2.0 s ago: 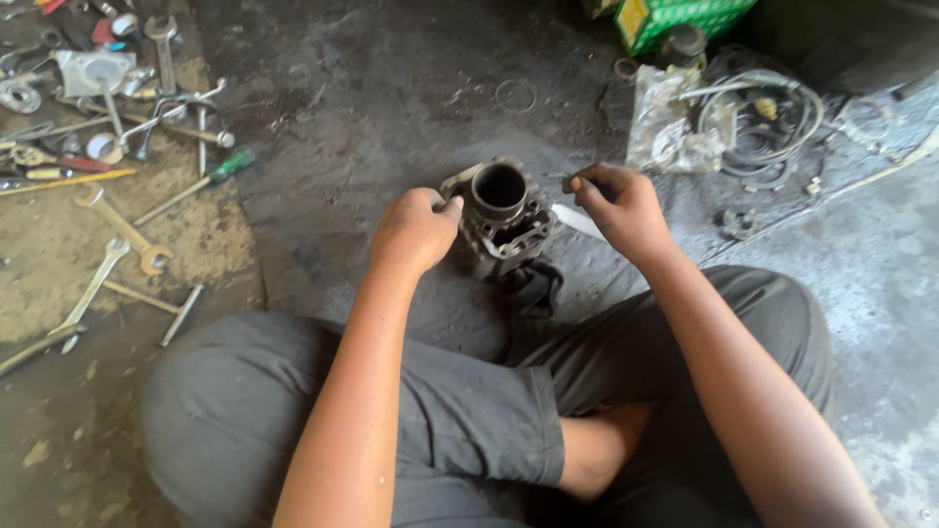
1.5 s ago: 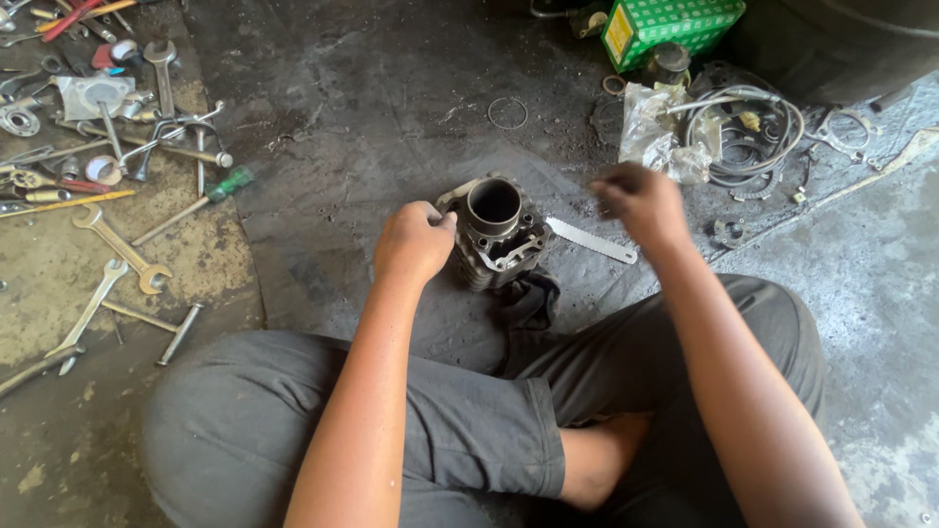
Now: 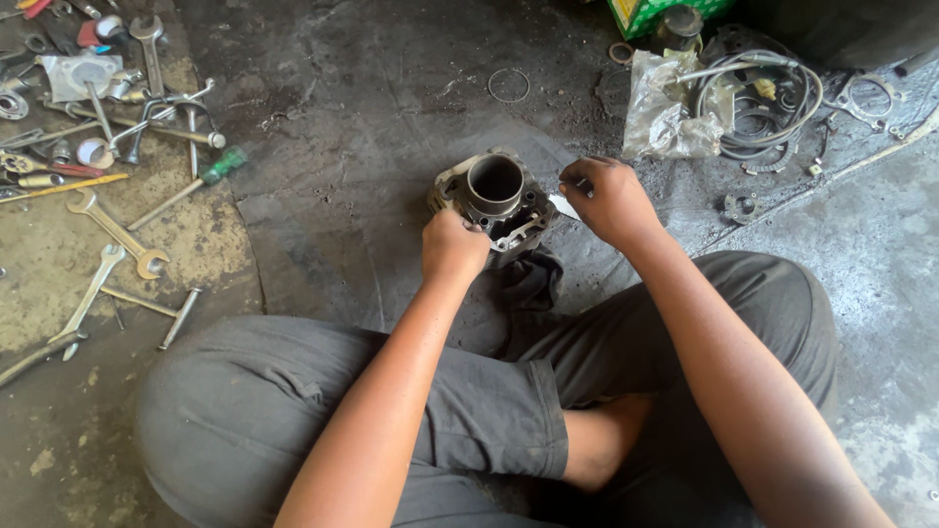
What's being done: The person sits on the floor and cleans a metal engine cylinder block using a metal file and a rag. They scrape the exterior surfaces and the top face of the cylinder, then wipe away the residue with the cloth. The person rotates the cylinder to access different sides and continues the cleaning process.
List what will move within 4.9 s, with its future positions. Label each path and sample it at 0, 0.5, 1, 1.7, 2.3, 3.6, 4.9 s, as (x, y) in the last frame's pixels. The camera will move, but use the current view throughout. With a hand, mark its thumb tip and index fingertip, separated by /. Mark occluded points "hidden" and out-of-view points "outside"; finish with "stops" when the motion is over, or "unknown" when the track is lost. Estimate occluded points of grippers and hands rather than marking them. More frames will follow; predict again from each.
left hand: (473, 227)/(470, 231) (484, 229)/(477, 228) (493, 220)/(477, 230) (470, 227)/(478, 237) stops
right hand: (563, 188)/(566, 179) (542, 202)/(542, 196) stops

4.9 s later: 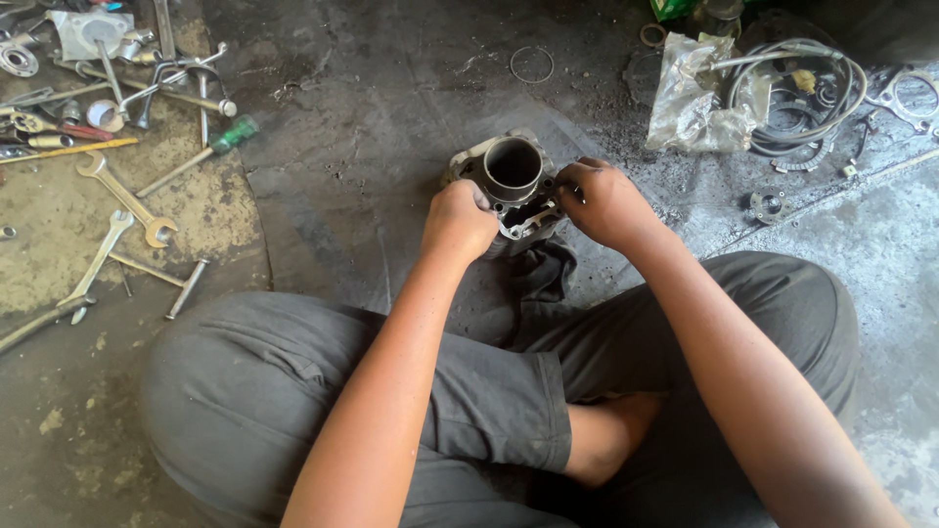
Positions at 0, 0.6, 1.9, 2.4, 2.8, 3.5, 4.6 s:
small metal scraping file: hidden hidden (471, 196) (454, 183) (441, 172) (452, 169) hidden
left hand: (490, 210)/(482, 208) (510, 207)/(501, 211) (487, 205)/(478, 211) (485, 194)/(471, 204) (443, 173)/(450, 166) (452, 172)/(453, 170) (458, 184)/(452, 180)

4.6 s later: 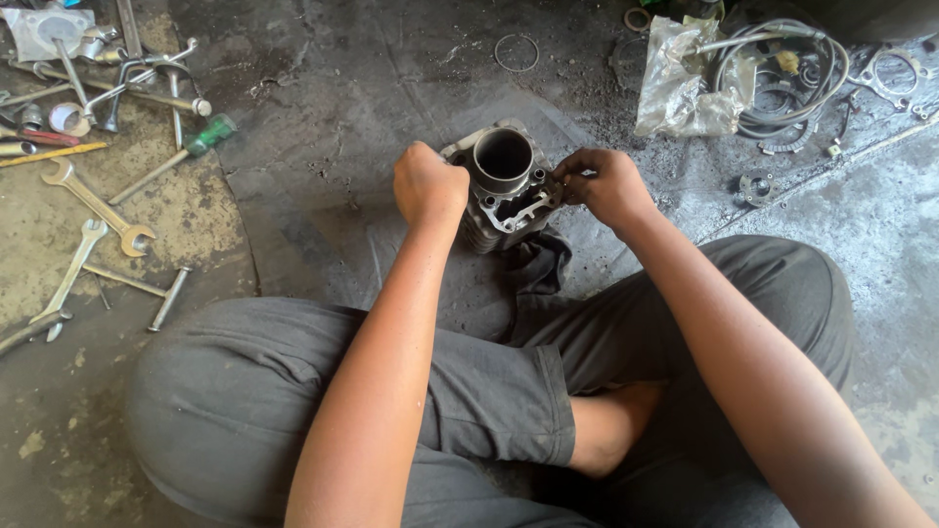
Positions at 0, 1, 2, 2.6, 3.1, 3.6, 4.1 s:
left hand: (446, 172)/(439, 168) (444, 169)/(437, 166) (443, 169)/(439, 166) (444, 161)/(437, 166) (447, 156)/(440, 165) (445, 157)/(439, 163) (445, 147)/(438, 161)
right hand: (567, 183)/(557, 176) (553, 181)/(562, 179) (564, 177)/(558, 175) (557, 177)/(553, 174) (561, 183)/(561, 175) (574, 182)/(557, 172) (562, 162)/(564, 140)

